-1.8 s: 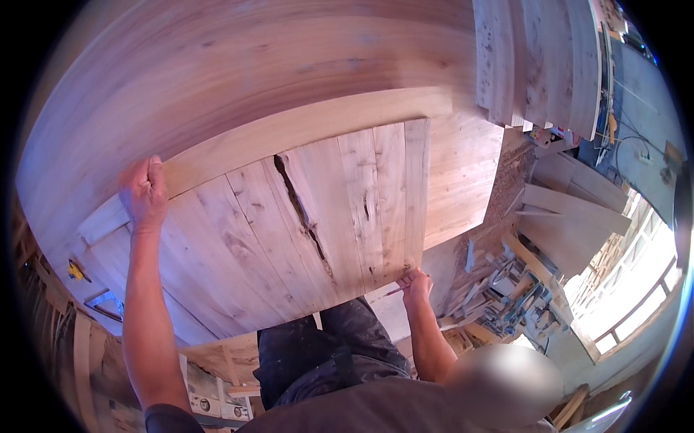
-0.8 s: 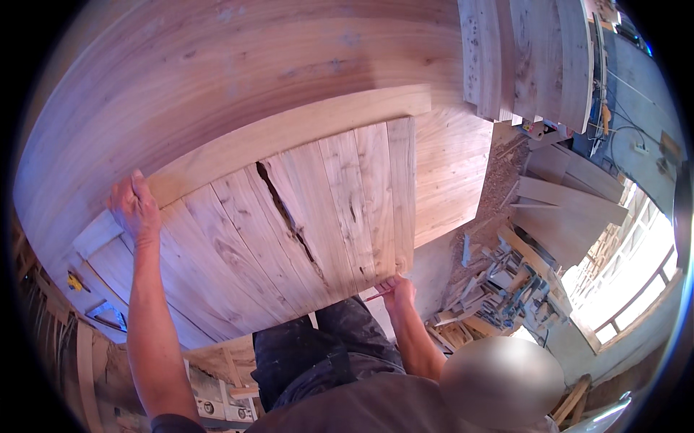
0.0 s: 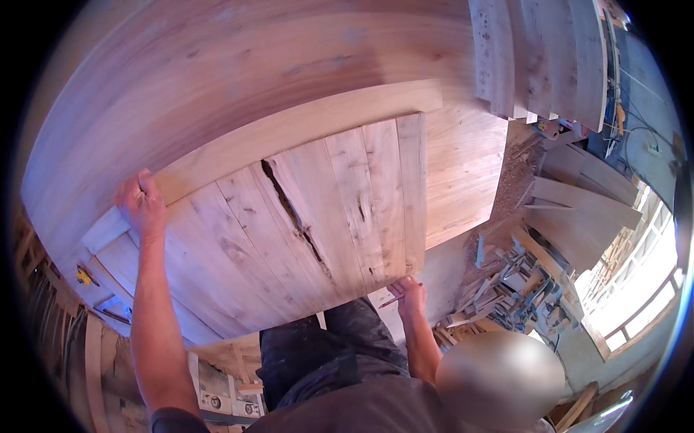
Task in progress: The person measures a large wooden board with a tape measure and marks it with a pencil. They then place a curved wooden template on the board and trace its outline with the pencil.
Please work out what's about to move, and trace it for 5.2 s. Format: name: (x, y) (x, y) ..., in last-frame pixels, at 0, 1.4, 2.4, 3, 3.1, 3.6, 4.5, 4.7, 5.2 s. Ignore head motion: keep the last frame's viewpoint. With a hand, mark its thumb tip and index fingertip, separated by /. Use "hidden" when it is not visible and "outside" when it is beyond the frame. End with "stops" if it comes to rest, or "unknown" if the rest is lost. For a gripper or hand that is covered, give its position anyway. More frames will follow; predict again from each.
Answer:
curved wooden template: (252, 142) (199, 164) (189, 169) (191, 169) (190, 170) (193, 165) (173, 179) (172, 177) (179, 175)
red pencil: (393, 300) (334, 333) (296, 337) (300, 338) (301, 340) (296, 290) (202, 150) stops
large cracked plank panel: (271, 236) (263, 248) (251, 246) (253, 247) (253, 246) (236, 257) (261, 240) (259, 239) (248, 245)
left hand: (145, 171)/(149, 182) (158, 164)/(164, 177) (157, 184)/(161, 164) (156, 185)/(160, 165) (156, 185)/(160, 164) (166, 186)/(168, 161) (218, 334)/(226, 331) (217, 329)/(224, 316) (222, 326)/(226, 314)
right hand: (404, 278)/(399, 275) (341, 310)/(332, 304) (300, 318)/(296, 313) (305, 319)/(310, 320) (306, 319)/(313, 320) (292, 282)/(280, 274) (197, 160)/(166, 159) (198, 161)/(166, 159) (202, 158)/(172, 157)

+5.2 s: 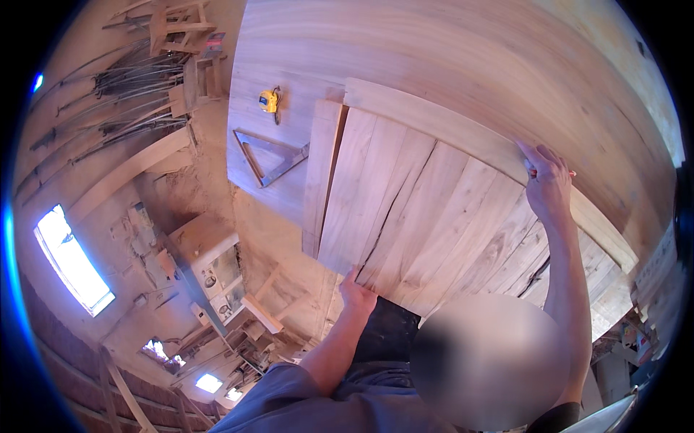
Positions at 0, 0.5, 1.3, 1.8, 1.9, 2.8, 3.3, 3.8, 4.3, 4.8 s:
curved wooden template: (507, 157) (506, 159) (505, 157) (514, 165) (516, 165) (506, 155) (499, 152) (490, 147) (487, 144) (496, 149)
red pencil: (551, 172) (551, 173) (550, 172) (542, 164) (542, 163) (546, 169) (536, 161) (520, 152) (522, 153) (531, 154)
narrow wooden plank: (320, 176) (320, 176) (324, 171) (288, 170) (293, 165) (324, 173) (321, 171) (325, 173) (325, 174) (372, 176)
left hand: (353, 267)/(363, 260) (316, 216)/(298, 210) (330, 181)/(312, 173) (290, 225)/(298, 226) (287, 222)/(296, 223) (306, 204)/(308, 208) (341, 146)/(319, 142) (319, 201)/(301, 200) (307, 225)/(312, 230) (397, 129)/(366, 104)
right hand: (537, 172)/(519, 143) (539, 169)/(522, 140) (540, 170)/(523, 142) (510, 164)/(502, 143) (508, 164)/(501, 147) (539, 168)/(521, 140) (527, 155)/(512, 135) (512, 145)/(498, 127) (512, 146)/(500, 128) (510, 155)/(495, 132)

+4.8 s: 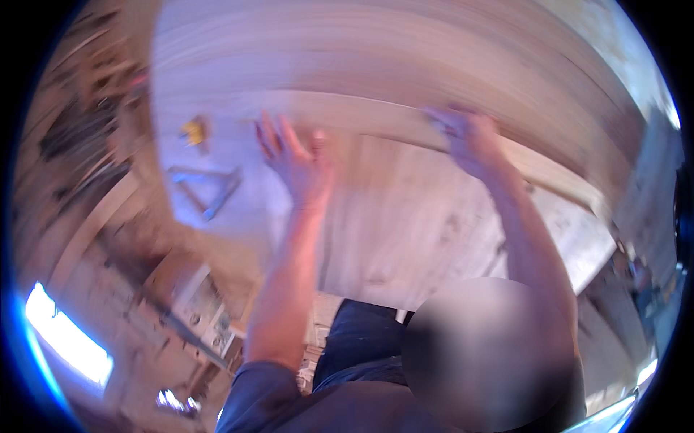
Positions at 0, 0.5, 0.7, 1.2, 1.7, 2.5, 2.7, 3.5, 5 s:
curved wooden template: (429, 128) (477, 147) (464, 145) (492, 152) (485, 147) (500, 157) (507, 157) (503, 155) (513, 159)
red pencil: (470, 124) (481, 122) (548, 180) (498, 283) (463, 330) (474, 326) stops
left hand: (318, 133)/(280, 116) (421, 121)/(423, 106) (426, 125)/(424, 108) (453, 133)/(438, 114) (441, 109)/(413, 119) (484, 142)/(478, 129) (506, 155)/(501, 136) (498, 150)/(488, 127) (511, 136)/(487, 144)
right hand: (447, 130)/(425, 110) (437, 139)/(434, 128) (507, 188)/(515, 159) (507, 322)/(510, 314) (486, 321)/(485, 313) (494, 317)/(498, 314) stops

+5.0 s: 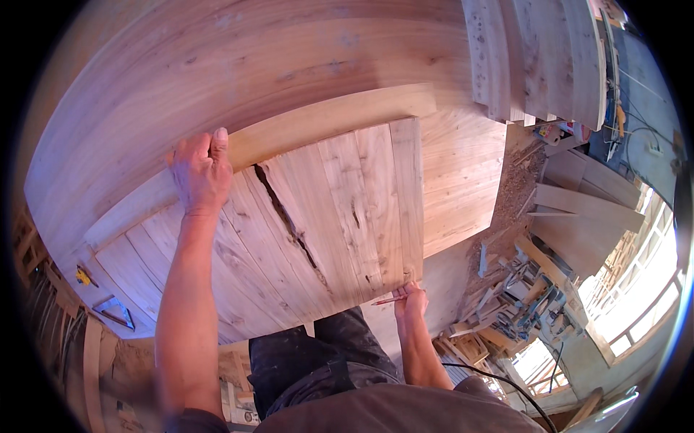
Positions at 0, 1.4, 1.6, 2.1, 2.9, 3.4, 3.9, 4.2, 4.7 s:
curved wooden template: (252, 144) (219, 162) (209, 168) (206, 168) (209, 160) (189, 169) (180, 173) (166, 184) (170, 181)
red pencil: (390, 300) (404, 296) (417, 293) (377, 254) (249, 125) (233, 126) (206, 145) (178, 156) (179, 155)
narrow wooden plank: (121, 298) (121, 298) (121, 298) (121, 298) (121, 298) (137, 300) (135, 300) (136, 298) (144, 296)
left hand: (224, 130)/(214, 156) (233, 131)/(228, 152) (233, 130)/(230, 152) (235, 130)/(234, 146) (183, 186)/(162, 170) (127, 270)/(122, 278) (130, 268)/(121, 278) (130, 268)/(121, 278) (168, 323)/(165, 331)
right hand: (409, 281)/(409, 277) (416, 275)/(410, 273) (430, 268)/(425, 265) (408, 162)/(403, 135) (249, 127)/(235, 125) (230, 138)/(215, 132) (199, 150)/(192, 144) (174, 164)/(165, 160) (180, 164)/(165, 161)

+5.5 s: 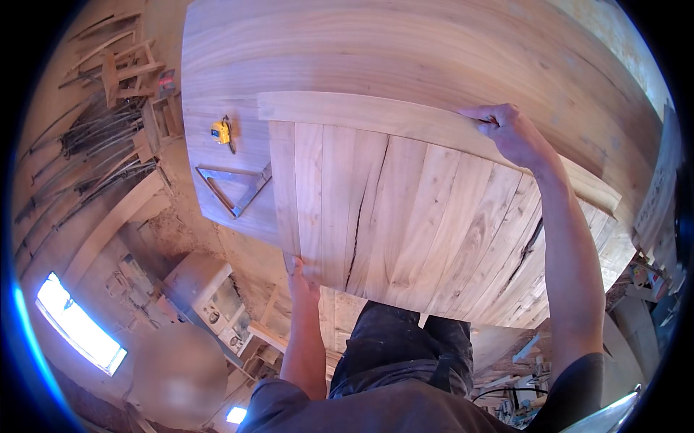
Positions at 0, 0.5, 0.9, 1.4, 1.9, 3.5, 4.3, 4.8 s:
curved wooden template: (449, 129) (445, 130) (443, 129) (443, 128) (443, 128) (438, 122) (463, 133) (476, 138)
red pencil: (489, 121) (478, 124) (477, 126) (478, 124) (479, 123) (486, 121) (442, 288) (417, 341)
left hand: (296, 259)/(301, 255) (328, 278)/(342, 273) (341, 277)/(349, 270) (356, 283)/(365, 279) (353, 286)/(362, 281) (296, 233)/(265, 228) (456, 112)/(450, 117) (460, 112)/(444, 121)
right hand: (483, 123)/(461, 108) (476, 126)/(457, 112) (481, 128)/(457, 112) (484, 129)/(459, 112) (484, 129)/(458, 111) (471, 121)/(459, 107) (529, 156)/(521, 128) (437, 322)/(437, 317)

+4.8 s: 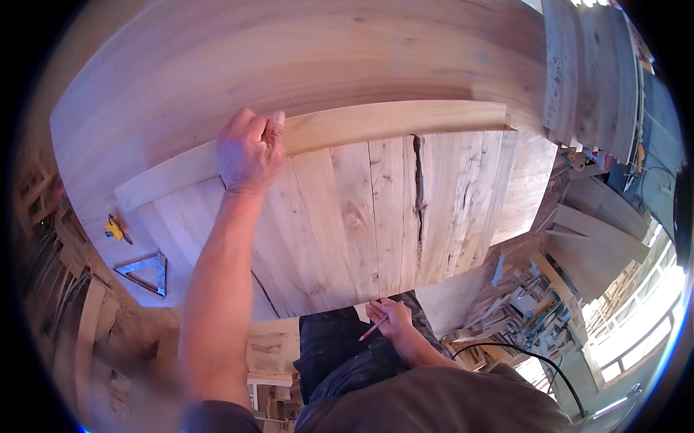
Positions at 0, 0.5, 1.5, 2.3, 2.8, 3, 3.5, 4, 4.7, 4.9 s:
curved wooden template: (309, 131) (321, 130) (338, 125) (363, 119) (369, 122) (369, 123) (370, 122) (369, 121) (340, 124) (336, 119)
red pencil: (373, 328) (376, 321) (415, 299) (420, 300) (424, 300) (420, 303) (422, 305) (431, 299) (440, 291) (446, 302)
large cracked plank panel: (331, 227) (330, 225) (338, 217) (349, 224) (357, 225) (353, 226) (358, 223) (368, 218) (346, 228) (348, 230)
left hand: (280, 115)/(271, 132) (274, 116)/(266, 132) (277, 111)/(262, 133) (313, 92)/(297, 116) (318, 94)/(305, 117) (318, 97)/(303, 118) (312, 98)/(300, 120) (311, 98)/(298, 118) (326, 95)/(319, 115) (321, 85)/(316, 105)
right hand: (381, 303)/(379, 298) (388, 297)/(387, 291) (430, 282)/(429, 270) (433, 282)/(431, 269) (436, 281)/(438, 280) (432, 284)/(431, 275) (439, 282)/(437, 280) (444, 281)/(450, 283) (446, 276)/(453, 276) (454, 286)/(460, 287)

